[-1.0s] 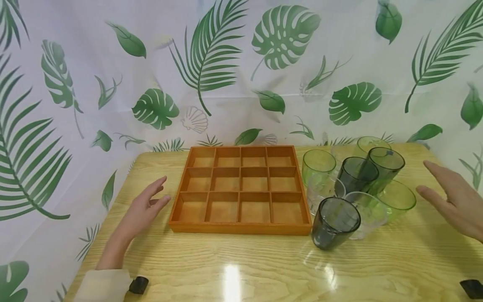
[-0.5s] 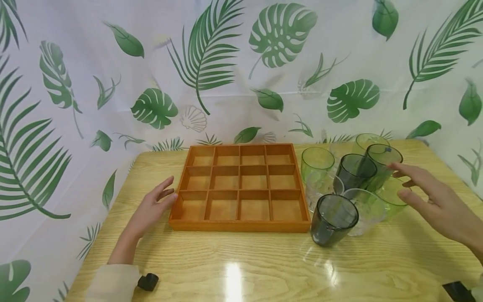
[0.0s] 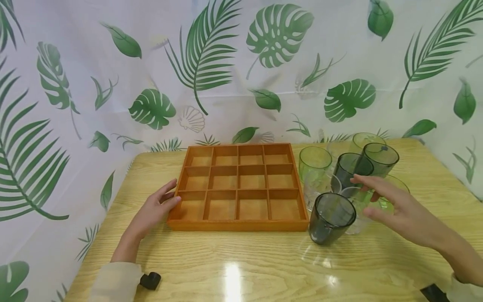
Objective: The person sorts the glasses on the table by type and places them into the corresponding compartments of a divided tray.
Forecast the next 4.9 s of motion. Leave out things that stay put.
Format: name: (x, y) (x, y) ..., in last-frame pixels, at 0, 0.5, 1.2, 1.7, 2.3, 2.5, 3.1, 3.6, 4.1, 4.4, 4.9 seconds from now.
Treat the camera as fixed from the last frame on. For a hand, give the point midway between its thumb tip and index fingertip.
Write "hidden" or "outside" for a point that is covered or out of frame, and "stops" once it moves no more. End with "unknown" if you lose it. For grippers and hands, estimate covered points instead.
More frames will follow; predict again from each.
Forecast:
dark gray glass: (331, 219) (331, 219) (331, 218) (332, 217) (327, 197) (318, 187) (294, 169) (277, 152) (261, 142) (258, 137) (252, 138)
right hand: (354, 189) (338, 202) (332, 207) (331, 204) (329, 183) (320, 172) (296, 153) (279, 139) (265, 129) (262, 125) (257, 128)

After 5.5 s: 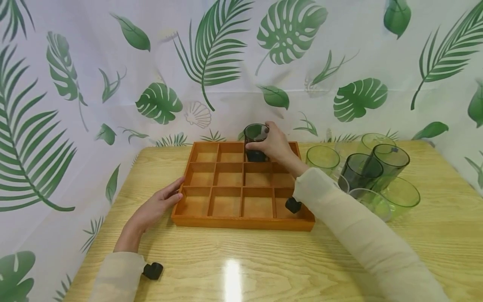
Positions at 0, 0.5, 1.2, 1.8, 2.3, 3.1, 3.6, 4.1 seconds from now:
right hand: (263, 135) (269, 130) (276, 131) (301, 144) (352, 151) (404, 158) (397, 159) (383, 158)

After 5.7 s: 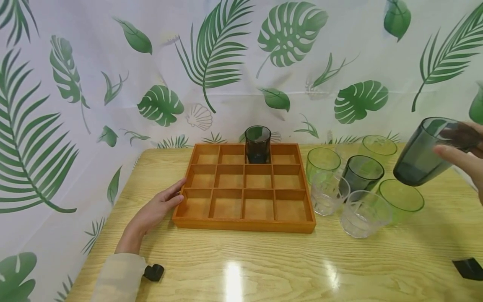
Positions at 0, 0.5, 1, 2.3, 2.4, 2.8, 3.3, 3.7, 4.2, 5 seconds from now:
dark gray glass: (429, 151) (403, 165) (352, 169) (266, 172) (262, 170) (246, 160) (237, 147) (232, 142) (229, 138) (232, 146)
right hand: (430, 134) (406, 148) (355, 154) (271, 157) (268, 155) (254, 147) (244, 135) (238, 132) (235, 129) (240, 134)

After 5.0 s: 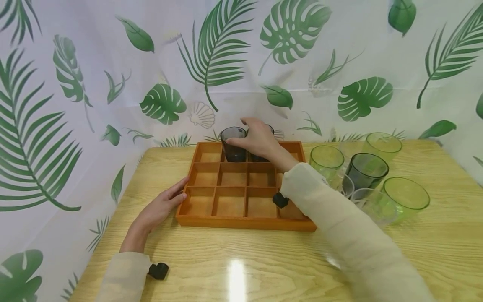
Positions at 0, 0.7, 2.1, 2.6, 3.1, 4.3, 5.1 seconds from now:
dark gray glass: (365, 173) (365, 173) (365, 173) (365, 173) (366, 173) (379, 161) (377, 157)
right hand: (242, 132) (276, 136) (384, 158) (380, 165) (366, 164) (382, 148) (378, 141)

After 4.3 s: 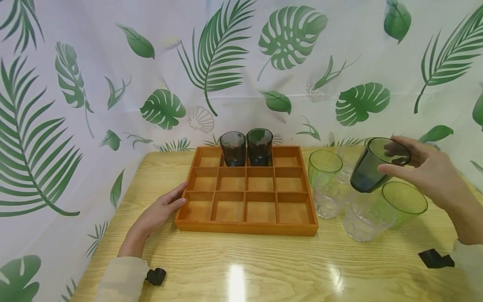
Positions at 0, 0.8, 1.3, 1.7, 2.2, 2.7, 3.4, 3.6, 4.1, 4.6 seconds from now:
dark gray glass: (377, 165) (375, 162) (337, 167) (317, 159) (301, 146) (294, 140) (290, 144) stops
right hand: (380, 152) (376, 146) (340, 151) (320, 142) (306, 132) (299, 128) (295, 134) (294, 138) (300, 133) (324, 141)

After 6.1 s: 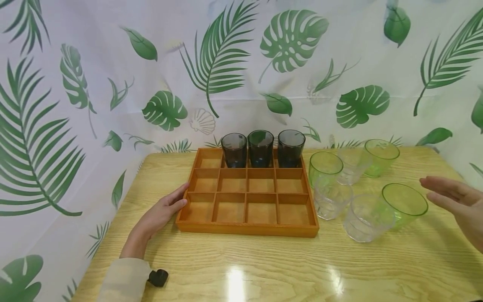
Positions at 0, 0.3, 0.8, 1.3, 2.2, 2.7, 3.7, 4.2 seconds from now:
green translucent glass: (402, 206) (402, 206) (402, 206) (403, 206) (412, 178) (395, 171) (329, 166) (295, 168)
right hand: (419, 183) (412, 191) (401, 196) (401, 194) (421, 171) (399, 163) (333, 156) (299, 158)

